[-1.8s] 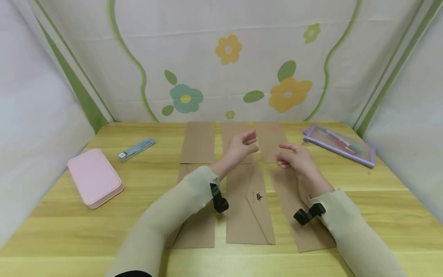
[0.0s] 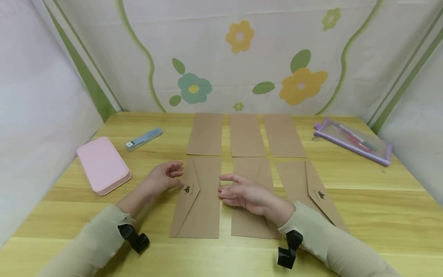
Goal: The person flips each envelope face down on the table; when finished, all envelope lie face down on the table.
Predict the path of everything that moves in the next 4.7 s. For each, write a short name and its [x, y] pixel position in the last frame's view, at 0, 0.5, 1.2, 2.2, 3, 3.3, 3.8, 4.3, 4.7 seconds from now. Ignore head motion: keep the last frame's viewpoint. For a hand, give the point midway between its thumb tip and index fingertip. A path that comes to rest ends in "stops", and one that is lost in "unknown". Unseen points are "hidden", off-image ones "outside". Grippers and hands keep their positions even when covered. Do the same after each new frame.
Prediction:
brown paper envelope: [199, 195] [197, 194] [189, 191] [190, 180] [203, 183] [205, 186] [202, 188] [203, 173] [200, 171]
left hand: [181, 173] [181, 173] [173, 168] [185, 153] [202, 151] [209, 155] [209, 155] [181, 155] [178, 161]
right hand: [221, 186] [216, 190] [208, 190] [197, 181] [200, 179] [205, 180] [210, 182] [217, 177] [216, 176]

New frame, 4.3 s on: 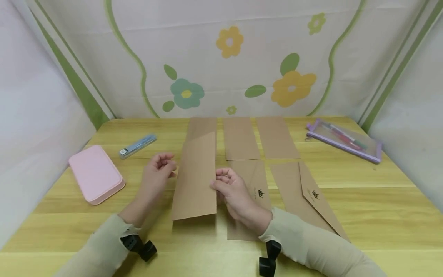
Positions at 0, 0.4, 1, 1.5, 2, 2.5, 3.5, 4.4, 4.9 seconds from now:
brown paper envelope: [197, 177] [194, 176] [194, 185] [193, 197] stops
left hand: [175, 160] [172, 166] [174, 170] [177, 180] [178, 182] [179, 184] [218, 176] [232, 177] [233, 180]
right hand: [211, 180] [210, 180] [212, 181] [212, 192] [210, 194] [210, 194] [241, 182] [274, 183] [271, 183]

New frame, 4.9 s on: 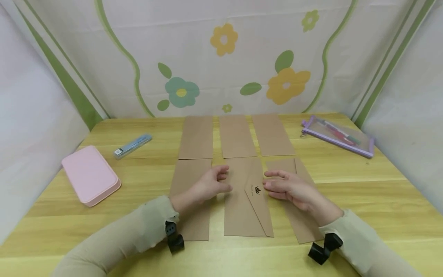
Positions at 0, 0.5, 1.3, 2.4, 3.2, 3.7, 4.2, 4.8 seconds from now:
brown paper envelope: [246, 195] [245, 196] [237, 195] [232, 187] [237, 186] [239, 184] stops
left hand: [230, 178] [226, 173] [217, 173] [222, 159] [235, 156] [236, 156] [236, 157] [240, 160]
right hand: [267, 180] [266, 186] [256, 186] [238, 188] [240, 184] [241, 183] [236, 188] [249, 187]

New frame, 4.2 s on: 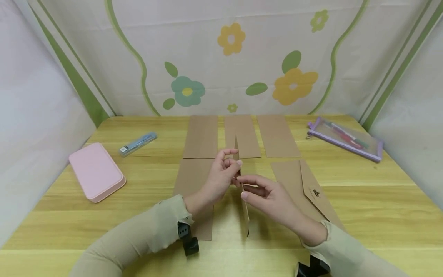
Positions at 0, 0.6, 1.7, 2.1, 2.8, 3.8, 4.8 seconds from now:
brown paper envelope: [242, 185] [245, 187] [240, 169] [239, 172] [245, 200] stops
left hand: [241, 157] [245, 160] [210, 155] [215, 157] [224, 178] [227, 180] [256, 175]
right hand: [240, 189] [253, 188] [267, 175] [265, 177] [265, 189] [264, 188] [289, 174]

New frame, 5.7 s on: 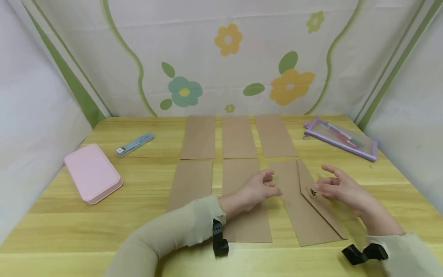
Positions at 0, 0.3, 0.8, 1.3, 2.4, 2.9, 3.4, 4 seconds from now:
brown paper envelope: [303, 201] [301, 200] [301, 201] [292, 202] [285, 192] [287, 190] [290, 190] [291, 189]
left hand: [280, 182] [282, 185] [278, 184] [275, 180] [277, 160] [285, 159] [292, 158] [293, 157]
right hand: [321, 176] [319, 178] [319, 180] [308, 185] [288, 180] [287, 181] [301, 183] [295, 188]

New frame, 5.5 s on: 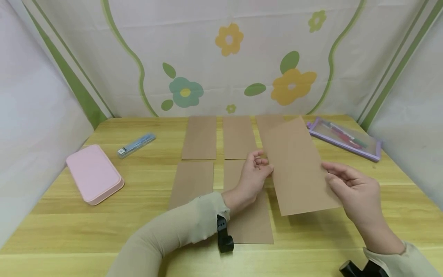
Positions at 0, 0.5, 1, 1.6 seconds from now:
brown paper envelope: [298, 166] [298, 177] [302, 192] [299, 197]
left hand: [271, 160] [272, 163] [276, 174] [274, 181]
right hand: [327, 172] [319, 171] [316, 179] [309, 188]

